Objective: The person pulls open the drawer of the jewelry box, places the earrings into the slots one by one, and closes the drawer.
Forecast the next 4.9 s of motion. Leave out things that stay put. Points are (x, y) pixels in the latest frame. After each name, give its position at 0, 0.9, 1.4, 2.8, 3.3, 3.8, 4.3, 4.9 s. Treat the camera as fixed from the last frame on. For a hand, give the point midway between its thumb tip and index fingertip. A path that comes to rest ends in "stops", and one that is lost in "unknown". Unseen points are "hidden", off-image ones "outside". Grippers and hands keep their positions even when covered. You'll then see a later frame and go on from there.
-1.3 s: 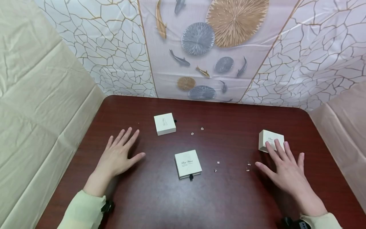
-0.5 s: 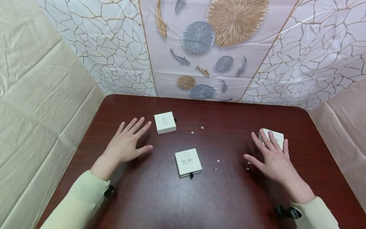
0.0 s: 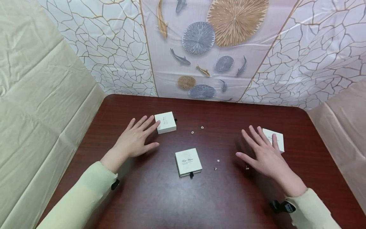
white drawer-style jewelry box: (165, 122) (165, 122) (166, 121) (164, 123) (162, 126) stops
left hand: (163, 132) (177, 128) (181, 124) (176, 125) (172, 129) (170, 130) (167, 133) (167, 133)
right hand: (242, 142) (228, 144) (220, 146) (218, 147) (217, 147) (211, 141) unknown

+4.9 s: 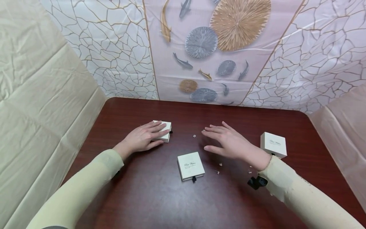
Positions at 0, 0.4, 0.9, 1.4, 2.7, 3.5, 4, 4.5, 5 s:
right hand: (207, 140) (202, 135) (192, 132) (186, 132) (177, 132) stops

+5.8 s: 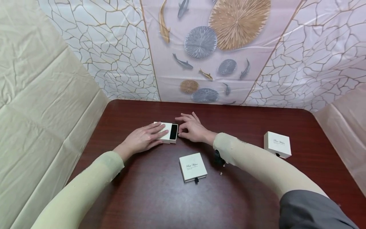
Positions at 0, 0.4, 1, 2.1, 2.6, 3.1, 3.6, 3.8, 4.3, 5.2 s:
small round stud earring: hidden hidden hidden (196, 136) (196, 136) (196, 136) (194, 134) (190, 132) (183, 131) (179, 131)
right hand: (184, 135) (188, 136) (191, 137) (200, 128) (201, 135) (201, 137) (199, 134) (195, 132) (188, 131) (183, 130)

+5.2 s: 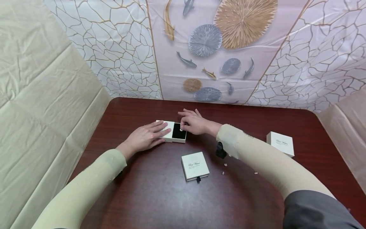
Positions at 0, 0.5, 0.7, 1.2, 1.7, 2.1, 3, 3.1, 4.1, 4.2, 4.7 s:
right hand: (186, 129) (185, 128) (186, 128) (185, 129) (185, 129) (185, 128) (188, 126) (189, 125) (211, 128) (212, 129) (213, 131)

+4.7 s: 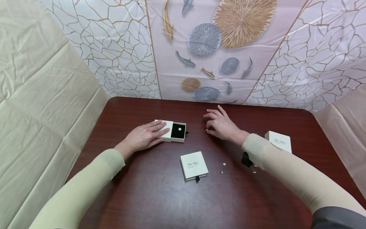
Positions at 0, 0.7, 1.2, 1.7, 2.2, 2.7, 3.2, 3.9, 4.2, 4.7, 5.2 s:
small round stud earring: (207, 130) (206, 131) (198, 130) (186, 129) (180, 131) (179, 134) stops
right hand: (212, 131) (211, 131) (203, 129) (190, 128) (184, 131) (184, 133) (184, 135) (184, 133) (184, 133) (183, 132) (190, 127)

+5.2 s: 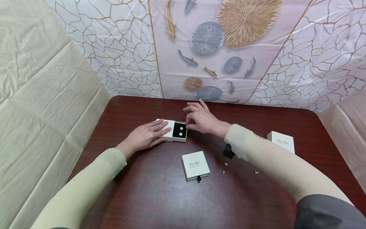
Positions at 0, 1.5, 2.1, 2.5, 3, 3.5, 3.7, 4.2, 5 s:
right hand: (192, 127) (193, 133) (191, 133) (187, 132) (184, 132) (182, 131) (181, 131) (181, 131) (201, 131)

